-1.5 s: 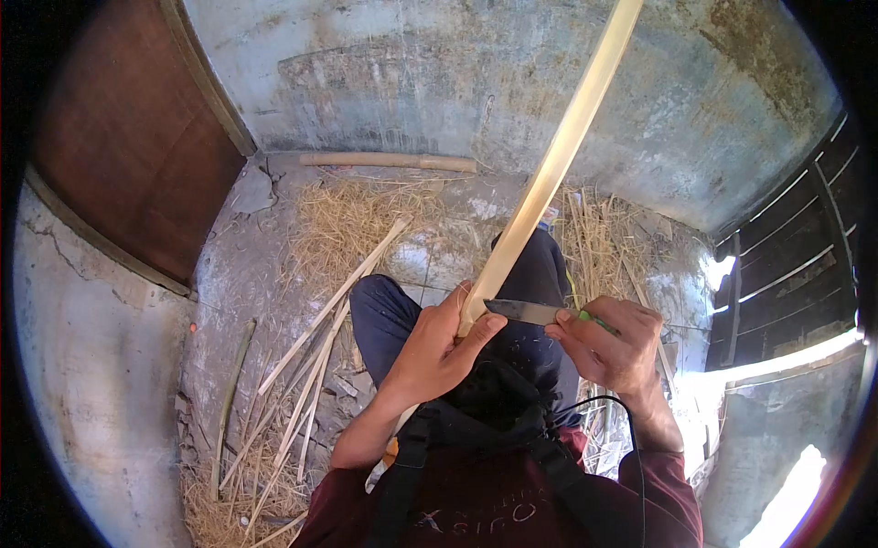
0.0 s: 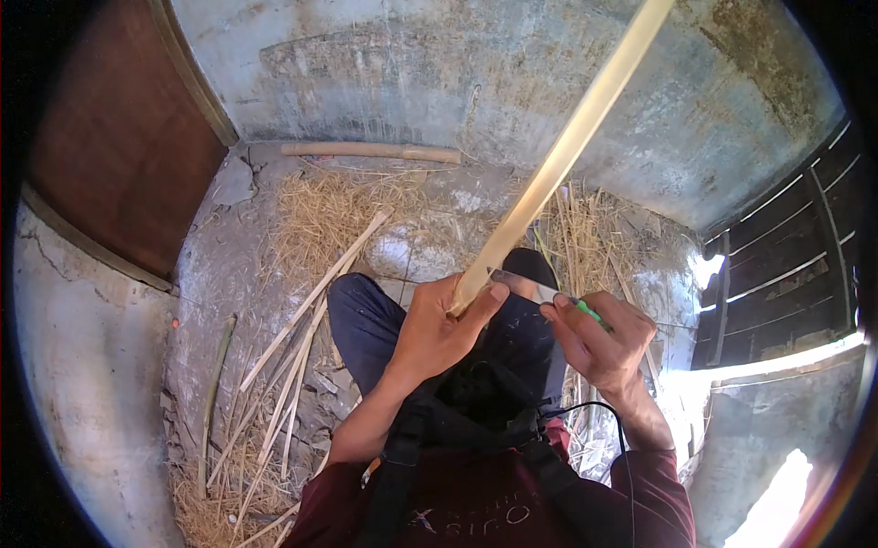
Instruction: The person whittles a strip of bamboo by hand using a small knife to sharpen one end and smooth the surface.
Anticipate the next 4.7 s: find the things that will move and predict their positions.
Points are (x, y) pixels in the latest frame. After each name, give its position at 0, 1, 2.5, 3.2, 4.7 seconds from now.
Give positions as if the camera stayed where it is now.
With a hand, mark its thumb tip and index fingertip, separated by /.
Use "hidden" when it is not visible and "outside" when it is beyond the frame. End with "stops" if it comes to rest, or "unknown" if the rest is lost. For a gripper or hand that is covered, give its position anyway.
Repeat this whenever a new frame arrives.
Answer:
long flat bamboo strip: (521, 219) (478, 214) (500, 187) (535, 207) (520, 196)
small green-handled knife: (551, 297) (519, 285) (581, 233) (517, 259) (497, 258)
left hand: (507, 289)/(493, 310) (463, 283)/(450, 307) (487, 276)/(475, 279) (495, 300)/(491, 293) (486, 288)/(468, 279)
right hand: (551, 314)/(564, 303) (522, 301)/(532, 294) (580, 242)/(591, 243) (521, 270)/(529, 259) (504, 271)/(511, 256)

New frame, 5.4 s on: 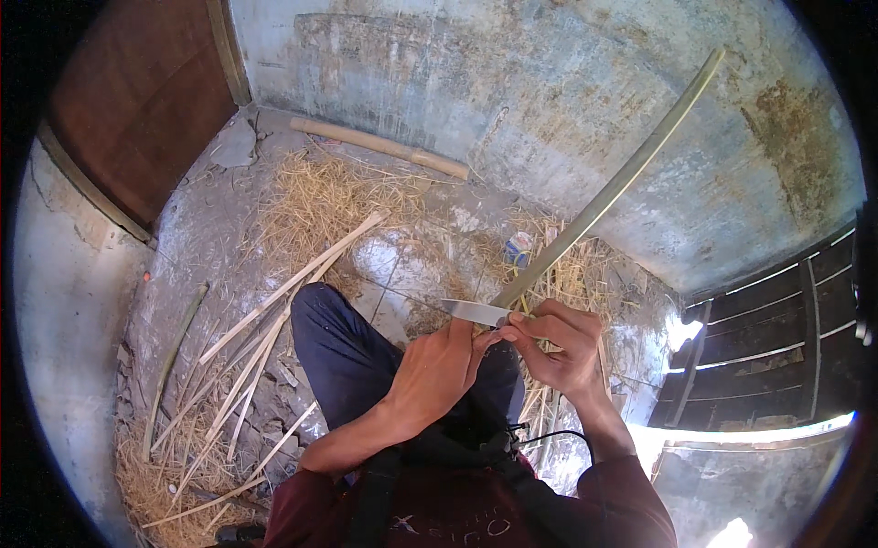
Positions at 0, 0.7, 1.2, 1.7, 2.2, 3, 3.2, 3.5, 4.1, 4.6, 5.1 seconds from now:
long flat bamboo strip: (547, 258) (536, 248) (546, 258) (541, 256) (539, 254) (521, 249) (522, 249) (528, 249) (516, 240) (508, 236) (503, 220)
small green-handled knife: (502, 318) (559, 268) (518, 297) (517, 293) (523, 287) (555, 261) (557, 261) (561, 263) (548, 232) (532, 212) (533, 190)
left hand: (487, 339)/(464, 338) (473, 340)/(453, 327) (479, 339)/(466, 326) (477, 338)/(466, 327) (474, 337)/(462, 324) (452, 335)/(437, 329) (453, 336)/(438, 329) (460, 334)/(441, 328) (474, 303)/(451, 306) (475, 288)/(457, 293) (472, 272)/(455, 281)
right hand: (506, 331)/(520, 325) (555, 280)/(565, 278) (520, 314)/(526, 302) (522, 306)/(530, 300) (527, 299)/(537, 296) (556, 272)/(563, 273) (557, 276)/(568, 267) (552, 273)/(562, 260) (549, 243)/(552, 235) (541, 223)/(543, 218) (542, 198)/(543, 199)

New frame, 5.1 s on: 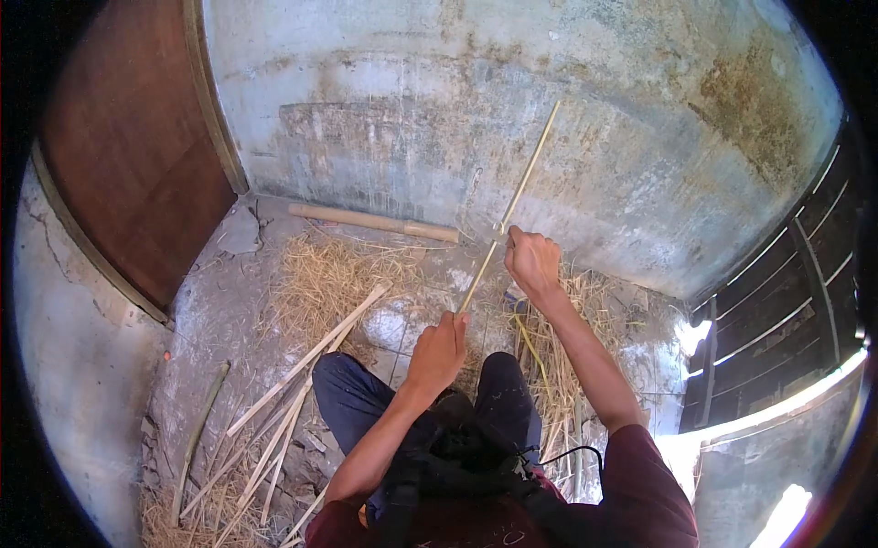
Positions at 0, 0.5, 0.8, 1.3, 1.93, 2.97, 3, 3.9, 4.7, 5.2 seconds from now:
long flat bamboo strip: (481, 271) (476, 273) (484, 280) (498, 277) (495, 283) (495, 310) (495, 311) (473, 319) (480, 313) (486, 314)
small green-handled knife: (505, 240) (496, 247) (523, 222) (556, 193) (612, 225) (536, 278) (537, 279) (538, 290) (511, 320) (515, 325)
left hand: (463, 319)/(451, 330) (464, 330)/(453, 334) (460, 342)/(451, 346) (456, 357)/(442, 363) (439, 371)/(427, 378) (469, 367)/(455, 364) (471, 369)/(456, 364) (429, 360)/(422, 383) (439, 365)/(431, 370) (440, 361)/(443, 368)
right hand: (514, 245)/(515, 246) (511, 248)/(514, 249) (530, 226)/(533, 230) (562, 200)/(564, 205) (611, 227)/(614, 235) (520, 274)/(499, 283) (523, 272)/(504, 283) (532, 308)/(544, 287) (518, 329)/(523, 314) (514, 336)/(527, 315)

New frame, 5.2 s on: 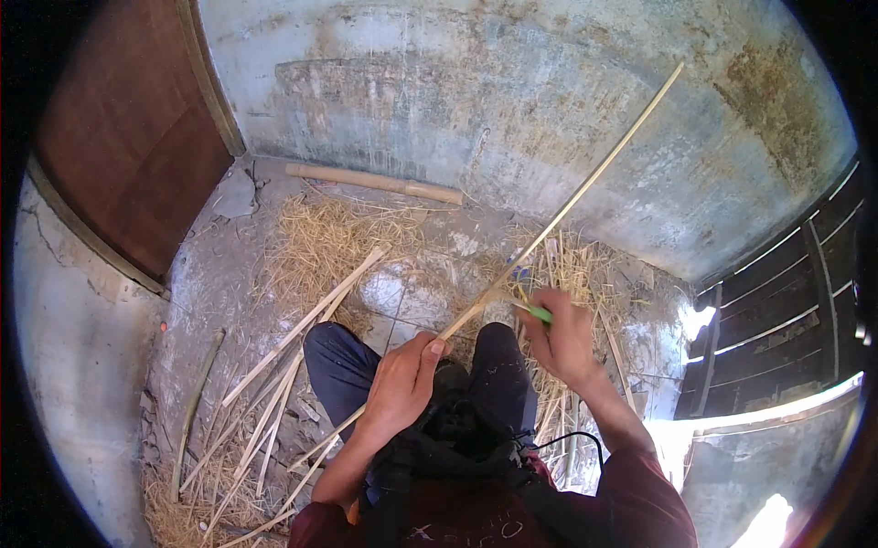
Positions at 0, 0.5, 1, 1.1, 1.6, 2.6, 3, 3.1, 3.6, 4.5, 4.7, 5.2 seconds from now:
small green-handled knife: (523, 306) (524, 334) (513, 327) (523, 300) (521, 289) (515, 290) (499, 307) (491, 315) (508, 288) (498, 304) (481, 333) (495, 309)
right hand: (520, 317)/(537, 297) (521, 329)/(534, 311) (519, 321)/(525, 311) (523, 314)/(529, 306) (529, 309)/(532, 300) (528, 305)/(532, 294) (510, 316)/(517, 302) (505, 321)/(513, 312) (510, 311)/(514, 305) (504, 320)/(506, 321) (495, 330)/(499, 334) (503, 322)/(504, 321)

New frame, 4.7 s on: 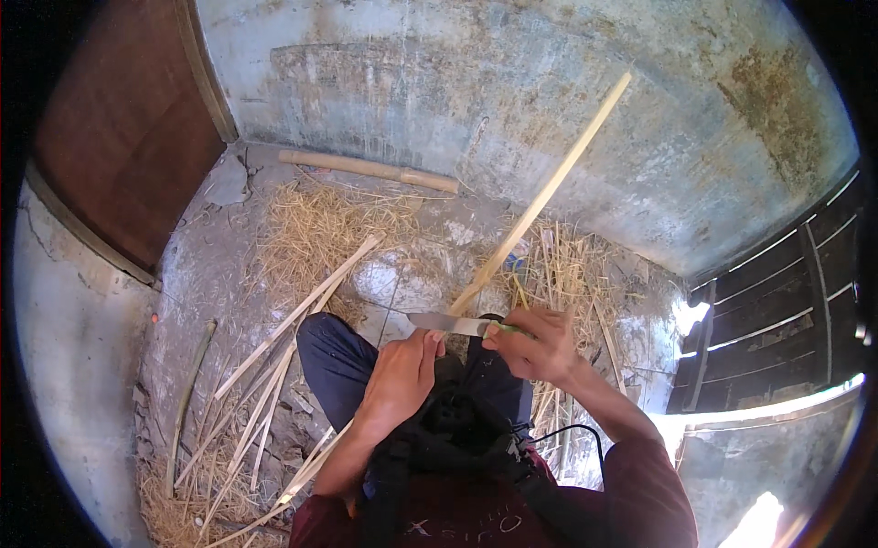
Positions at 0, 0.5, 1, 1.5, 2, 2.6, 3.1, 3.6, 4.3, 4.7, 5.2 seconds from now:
long flat bamboo strip: (484, 274) (492, 275) (488, 281) (491, 284) (494, 286) (496, 286) (504, 285) (509, 285) (511, 278) (515, 278) (505, 279)
small green-handled knife: (483, 327) (498, 303) (515, 278) (521, 287) (526, 283) (514, 293) (526, 293) (531, 289) (551, 272) (551, 272) (637, 222)
left hand: (434, 333)/(433, 350) (438, 333)/(439, 344) (437, 335)/(431, 342) (441, 339)/(433, 345) (441, 344)/(434, 349) (441, 343)/(451, 375) (447, 342)/(449, 381) (453, 339)/(452, 378) (449, 343)/(446, 383) (448, 347)/(444, 388) (436, 354)/(432, 390)
right hand: (498, 324)/(502, 328) (506, 316)/(508, 315) (521, 298)/(523, 303) (531, 294)/(535, 301) (542, 289)/(547, 294) (518, 307)/(531, 304) (522, 308)/(536, 301) (536, 296)/(548, 297) (552, 282)/(566, 285) (552, 285)/(569, 285) (637, 236)/(640, 246)

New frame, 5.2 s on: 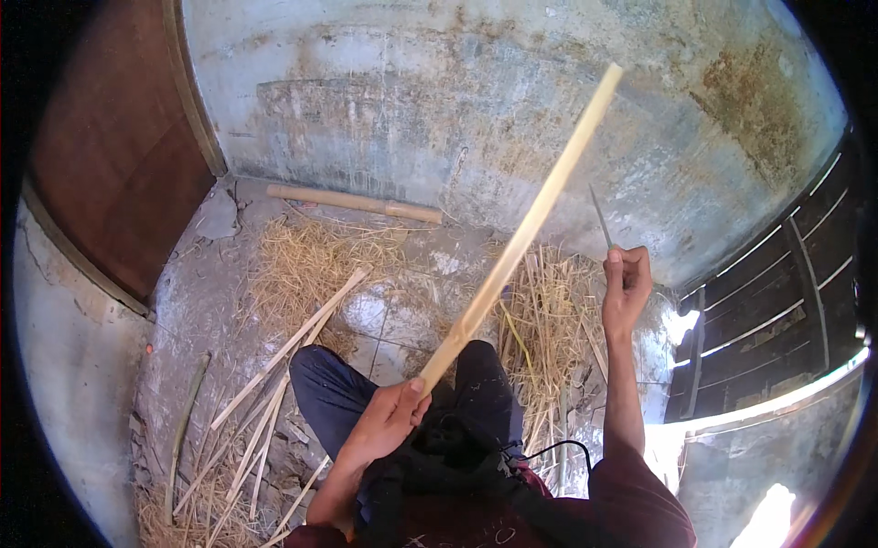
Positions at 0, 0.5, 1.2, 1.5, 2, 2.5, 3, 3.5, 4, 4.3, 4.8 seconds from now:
small green-handled knife: (608, 241) (529, 318) (547, 317) (542, 321) (543, 318) (515, 315) (500, 314) (500, 317) (502, 311) stops
left hand: (418, 380)/(417, 415) (411, 367)/(418, 402) (411, 372)/(421, 408) (430, 391)/(426, 409) (442, 390)/(427, 407) (436, 379)/(429, 382) (438, 375)/(429, 376) (435, 378)/(419, 372) stops
right hand: (608, 255)/(613, 264) (531, 332)/(545, 332) (547, 322)/(559, 328) (546, 329)/(559, 333) (538, 334)/(553, 337) (513, 333)/(519, 321) (509, 330)/(508, 309) (496, 333)/(511, 314) (492, 327)/(514, 310) (485, 328)/(512, 315) (487, 323)/(507, 313)

